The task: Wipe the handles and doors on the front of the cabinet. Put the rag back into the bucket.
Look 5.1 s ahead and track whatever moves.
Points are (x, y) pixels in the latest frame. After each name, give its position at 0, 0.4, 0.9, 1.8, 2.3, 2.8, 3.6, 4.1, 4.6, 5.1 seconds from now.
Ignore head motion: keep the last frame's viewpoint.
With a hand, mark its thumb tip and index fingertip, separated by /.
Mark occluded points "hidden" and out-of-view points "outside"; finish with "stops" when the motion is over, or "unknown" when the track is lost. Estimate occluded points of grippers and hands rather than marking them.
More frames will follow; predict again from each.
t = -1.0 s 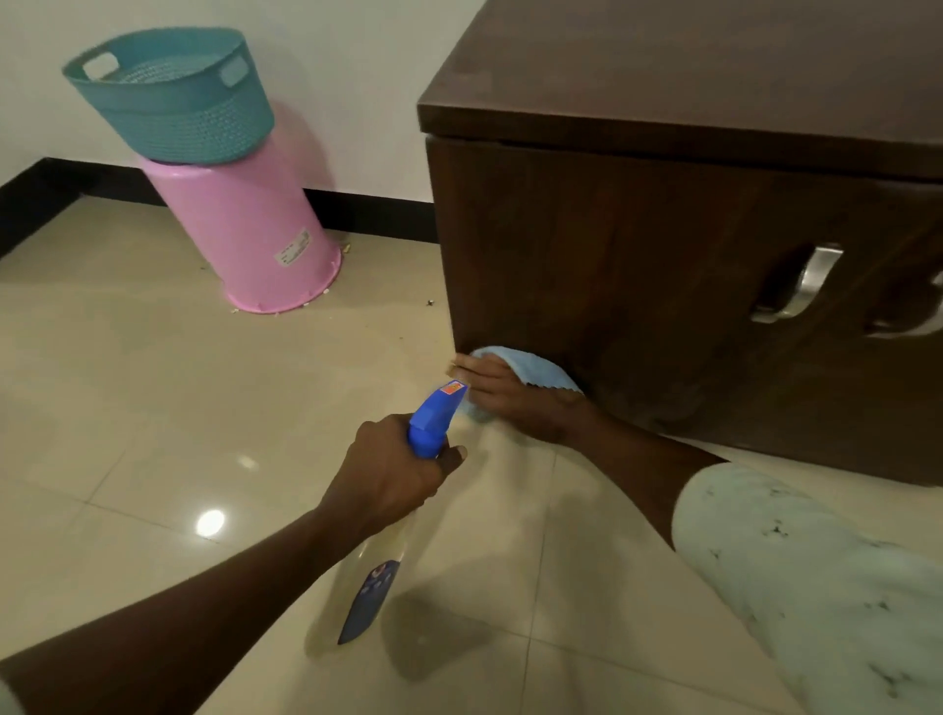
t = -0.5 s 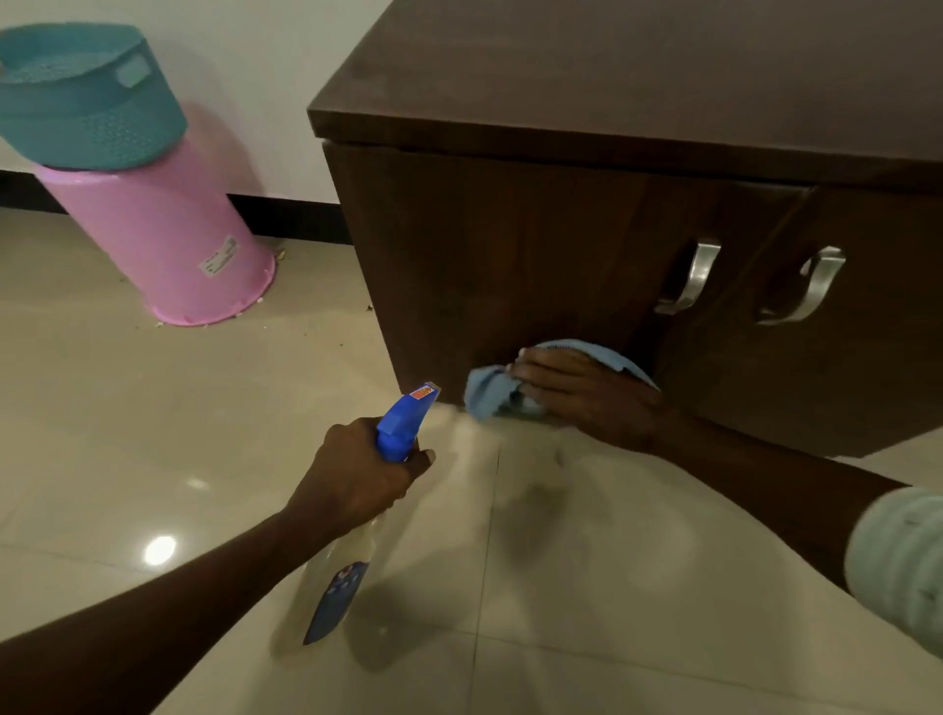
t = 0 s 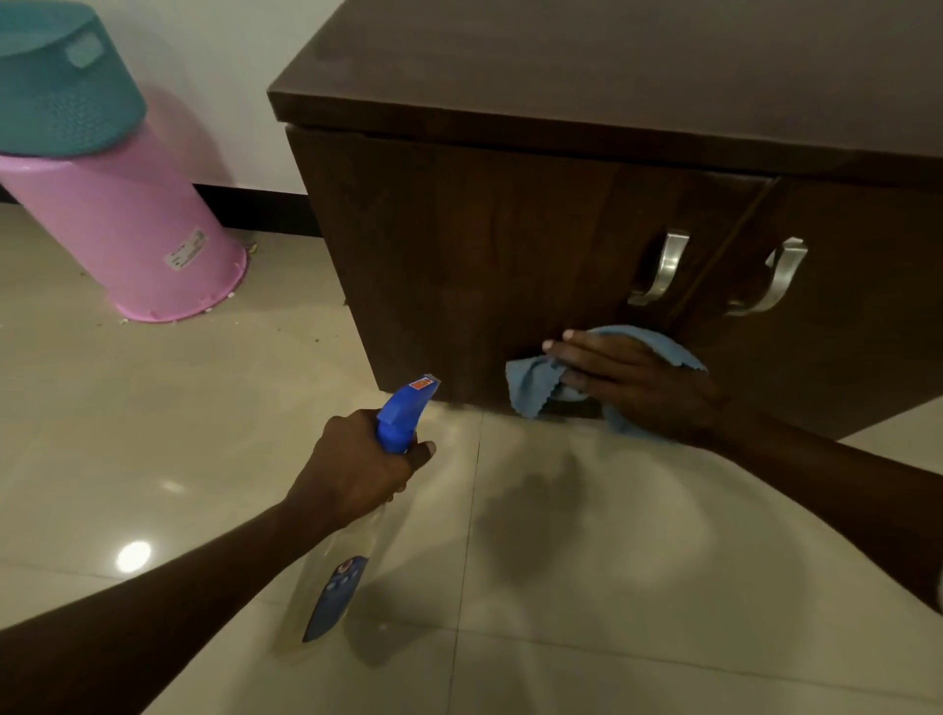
clear spray bottle with blue nozzle: (358, 513) (356, 491) (361, 449) (461, 453) (493, 448) (504, 428) hidden hidden outside outside
light blue cleaning rag: (589, 374) (559, 405) (493, 310) (653, 360) (823, 386) (661, 426) hidden outside outside outside
left hand: (430, 442)/(407, 446) (421, 417)/(398, 422) (416, 380)/(390, 396) (514, 401)/(495, 402) (544, 391)/(528, 392) (562, 392)/(538, 399) unknown
right hand: (602, 380)/(559, 349) (518, 420)/(519, 418) (510, 340)/(479, 301) (694, 358)/(675, 329) (868, 366)/(897, 350) (692, 408)/(703, 398) outside outside outside outside

